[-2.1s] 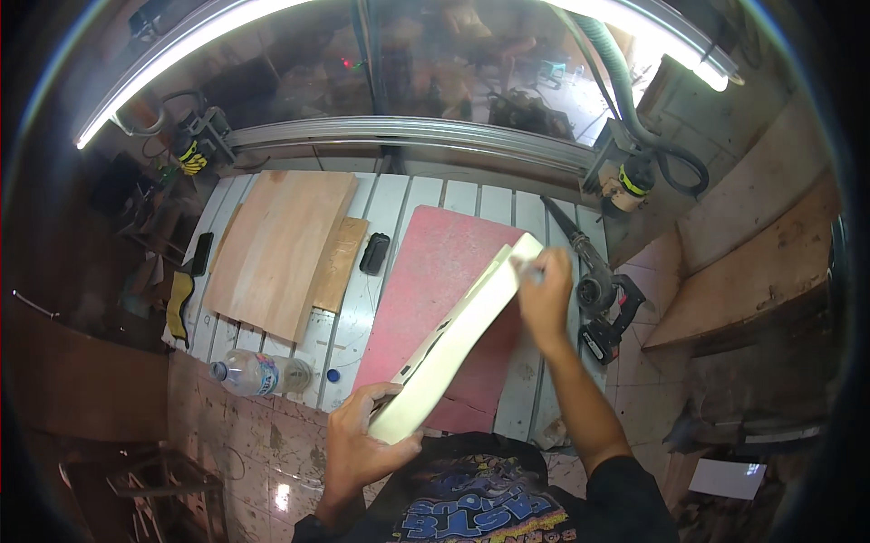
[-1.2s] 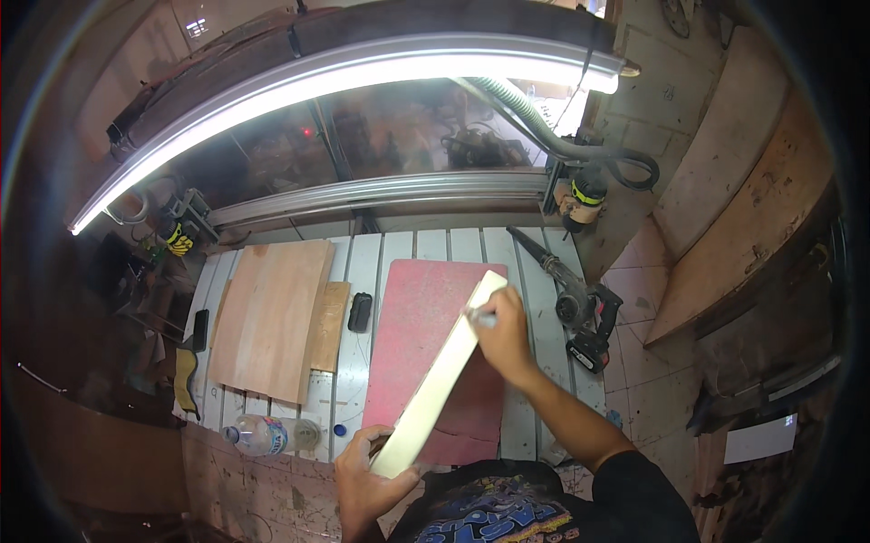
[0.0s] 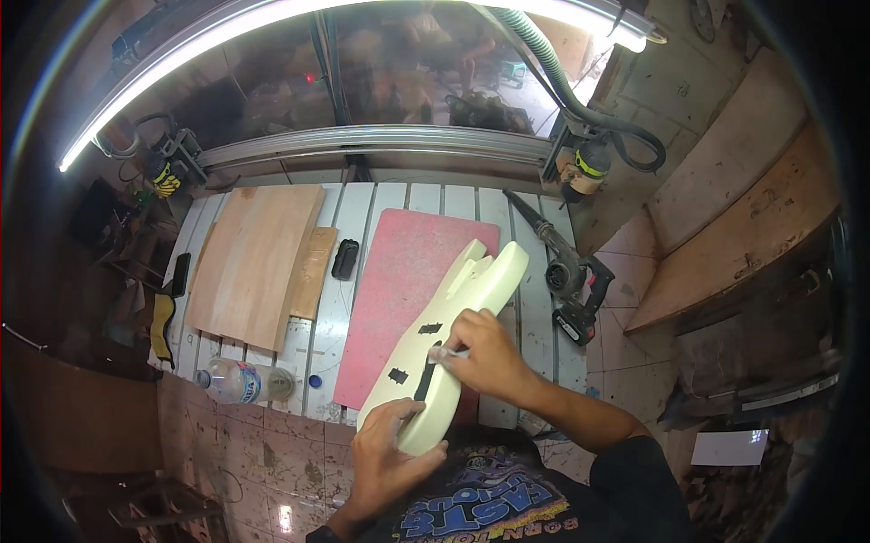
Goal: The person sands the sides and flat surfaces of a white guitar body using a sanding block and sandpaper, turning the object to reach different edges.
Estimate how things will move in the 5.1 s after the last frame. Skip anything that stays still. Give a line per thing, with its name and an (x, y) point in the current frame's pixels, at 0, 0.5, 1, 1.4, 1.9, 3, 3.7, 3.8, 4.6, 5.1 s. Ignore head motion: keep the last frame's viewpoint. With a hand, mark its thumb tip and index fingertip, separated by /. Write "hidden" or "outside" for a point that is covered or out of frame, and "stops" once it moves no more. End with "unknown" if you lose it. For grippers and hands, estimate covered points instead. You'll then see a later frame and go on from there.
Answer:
white guitar body: (438, 350) (444, 343) (438, 328) (438, 323) (428, 321) (428, 319) (424, 313) (419, 315) (412, 315) (445, 274)
gray sandpaper piece: (446, 354) (500, 271) (508, 241) (509, 232) (472, 269) (470, 303) (469, 288) (478, 270) (503, 287) (494, 339)
left hand: (443, 447)/(419, 408) (437, 441)/(412, 403) (400, 422)/(377, 380) (396, 419)/(372, 376) (393, 415)/(366, 375) (391, 406)/(365, 365) (382, 404)/(359, 364) (378, 402)/(354, 362) (358, 422)/(333, 395) (409, 377)/(377, 357)
right hand: (446, 341)/(463, 337) (488, 265)/(505, 272) (485, 248)/(506, 256) (494, 231)/(506, 241) (468, 249)/(487, 257) (468, 313)/(459, 258) (468, 293)/(462, 241) (474, 277)/(476, 223) (500, 250)/(451, 211) (480, 326)/(438, 265)

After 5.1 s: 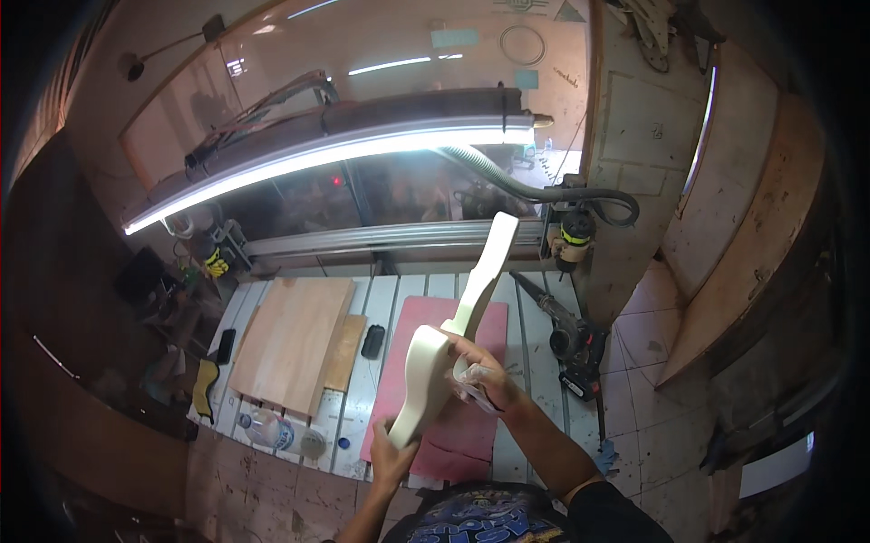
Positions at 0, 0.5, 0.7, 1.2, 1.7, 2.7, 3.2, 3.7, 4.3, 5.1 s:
white guitar body: (442, 346) (464, 351) (473, 354) (473, 354) (467, 351) (463, 355) (470, 341) (463, 359) stops
gray sandpaper piece: (476, 391) (493, 408) (504, 417) (456, 410) (430, 416) (439, 403) (441, 379) (426, 404) (422, 423) (427, 387)
left hand: (420, 436)/(393, 419) (444, 409)/(419, 381) (455, 412)/(437, 386) (460, 422)/(438, 389) (466, 422)/(429, 389) (440, 423)/(410, 397) (438, 415)/(410, 392) (425, 431)/(394, 408) (419, 433)/(385, 406) (425, 417)/(386, 394)
right hand: (461, 380)/(430, 337) (478, 402)/(495, 384) (495, 415)/(498, 389) (477, 422)/(456, 404) (451, 432)/(423, 408) (470, 434)/(434, 402) (454, 420)/(428, 388) (453, 431)/(418, 400) (440, 448)/(406, 407) (451, 401)/(424, 374)

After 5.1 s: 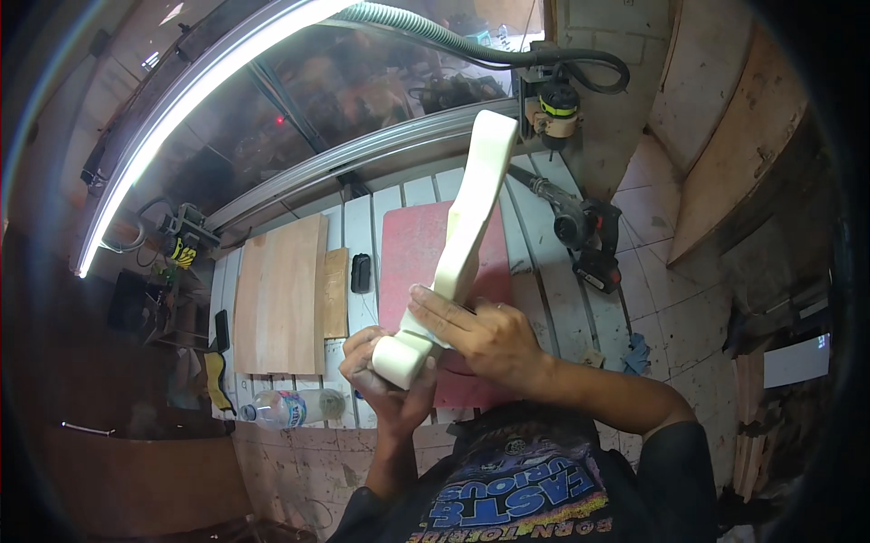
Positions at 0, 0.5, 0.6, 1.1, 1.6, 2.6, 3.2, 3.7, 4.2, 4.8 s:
white guitar body: (455, 271) (434, 267) (437, 259) (437, 264) (429, 239) (419, 285) (444, 306) (444, 312) stops
gray sandpaper piece: (424, 323) (448, 239) (421, 303) (415, 320) (407, 290) (475, 245) (497, 277) (557, 309) (574, 350) (510, 388)
left hand: (430, 361)/(376, 347) (424, 341)/(371, 323) (423, 340)/(369, 320) (430, 350)/(367, 332) (413, 332)/(354, 311) (370, 296)/(372, 295) (410, 288)/(401, 298) (412, 304)/(388, 307) (551, 347)/(543, 326) (497, 384)/(497, 380)
right hand: (456, 332)/(416, 308) (470, 266)/(429, 235) (463, 302)/(420, 278) (445, 351)/(411, 310) (435, 296)/(401, 276) (458, 239)/(461, 252) (489, 273)/(488, 280) (566, 305)/(558, 298) (590, 352)/(582, 339) (582, 366)/(606, 352)

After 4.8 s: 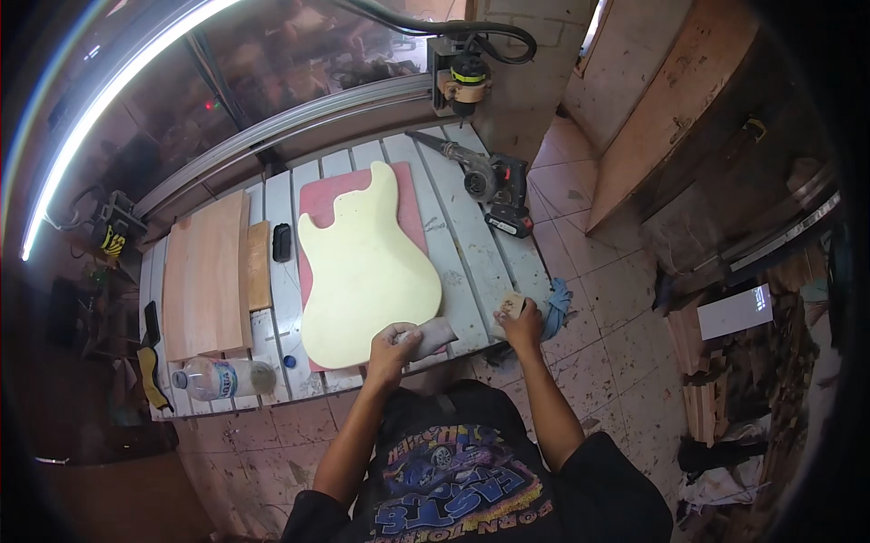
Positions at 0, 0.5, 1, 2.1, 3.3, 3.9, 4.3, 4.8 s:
gray sandpaper piece: (432, 337) (406, 344) (390, 353) (374, 238) (380, 310) (360, 268) (361, 327) (340, 327)
small wooden sanding block: (511, 305) (498, 329) (402, 383) (376, 239) (381, 310) (360, 268) (362, 326) (339, 327)
left hand: (418, 332)/(419, 330) (390, 338)/(391, 332) (379, 348)/(370, 340) (340, 293)/(312, 295) (334, 299)/(310, 302) (328, 299)/(312, 299) (320, 309)/(310, 302) (308, 338)/(309, 340)
right hand: (502, 315)/(525, 300) (483, 313)/(491, 298) (412, 344)/(388, 348) (389, 253)/(369, 243) (391, 304)/(370, 299) (379, 275)/(353, 269) (375, 326)/(349, 326) (352, 320)/(330, 321)

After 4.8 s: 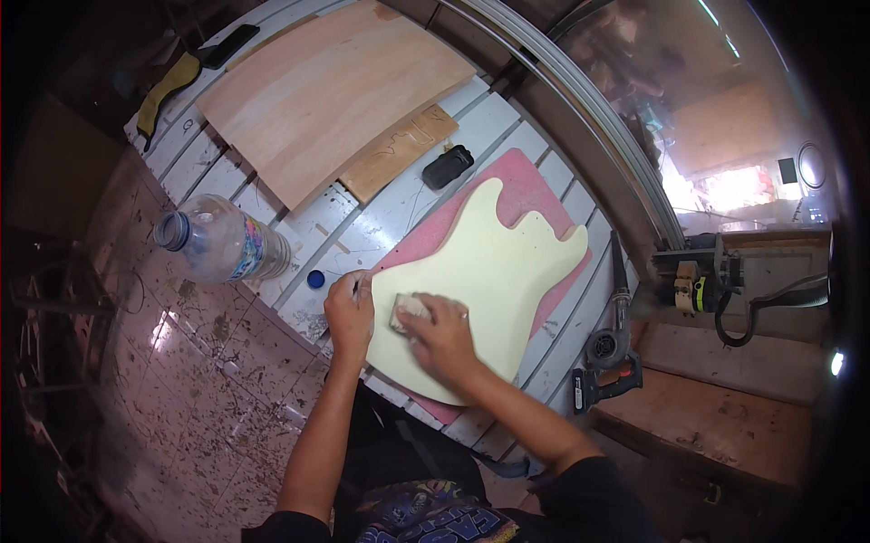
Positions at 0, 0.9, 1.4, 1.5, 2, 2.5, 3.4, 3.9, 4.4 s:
gray sandpaper piece: (409, 314) (430, 272) (421, 262) (423, 266) (419, 273) (402, 286) (449, 291) (379, 345) (427, 359)
small wooden sanding block: (412, 316) (434, 277) (424, 266) (426, 269) (422, 278) (404, 292) (450, 296) (380, 348) (427, 363)
left hand: (369, 279)/(365, 276) (361, 284)/(366, 269) (393, 370)/(372, 281) (394, 370)/(372, 282) (384, 364)/(370, 288) (378, 355)/(365, 286) (367, 356)/(357, 286) (366, 356)/(362, 298) (366, 353)/(362, 297)
right hand: (424, 320)/(411, 299) (427, 301)/(423, 270) (426, 271)/(426, 246) (423, 272)/(423, 251) (408, 300)/(412, 269) (389, 310)/(393, 277) (428, 316)/(440, 288) (389, 360)/(396, 335) (414, 372)/(426, 350)

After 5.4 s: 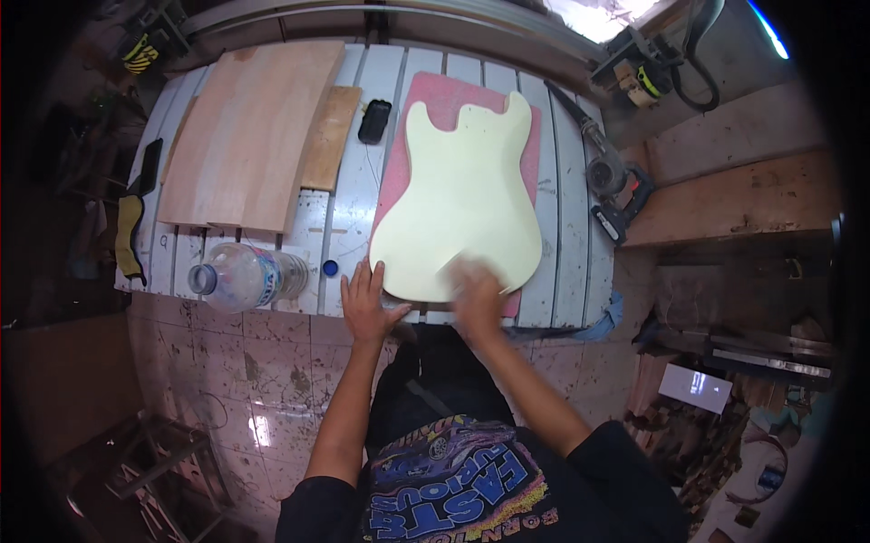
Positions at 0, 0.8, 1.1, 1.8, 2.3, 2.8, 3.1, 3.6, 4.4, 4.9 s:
gray sandpaper piece: (458, 273) (375, 326) (373, 332) (372, 331) (368, 336) (391, 335) (459, 286) (449, 278) (473, 260) (500, 206)
small wooden sanding block: (461, 276) (396, 348) (394, 352) (394, 347) (390, 348) (417, 351) (462, 290) (451, 282) (476, 263) (501, 209)
left hand: (409, 305)/(379, 263) (396, 374)/(382, 361) (396, 379)/(382, 366) (399, 371)/(393, 352) (396, 373)/(393, 360) (354, 398)/(346, 397) (355, 443)/(349, 442) (360, 453)/(357, 451) (366, 445)/(362, 445) (370, 445)/(367, 445)
right hand: (460, 289)/(458, 263) (387, 314)/(363, 329) (382, 319)/(363, 332) (377, 318)/(361, 335) (371, 323)/(358, 338) (397, 323)/(385, 329) (457, 304)/(464, 273) (453, 293)/(453, 264) (471, 283)/(475, 252) (483, 246)/(490, 214)

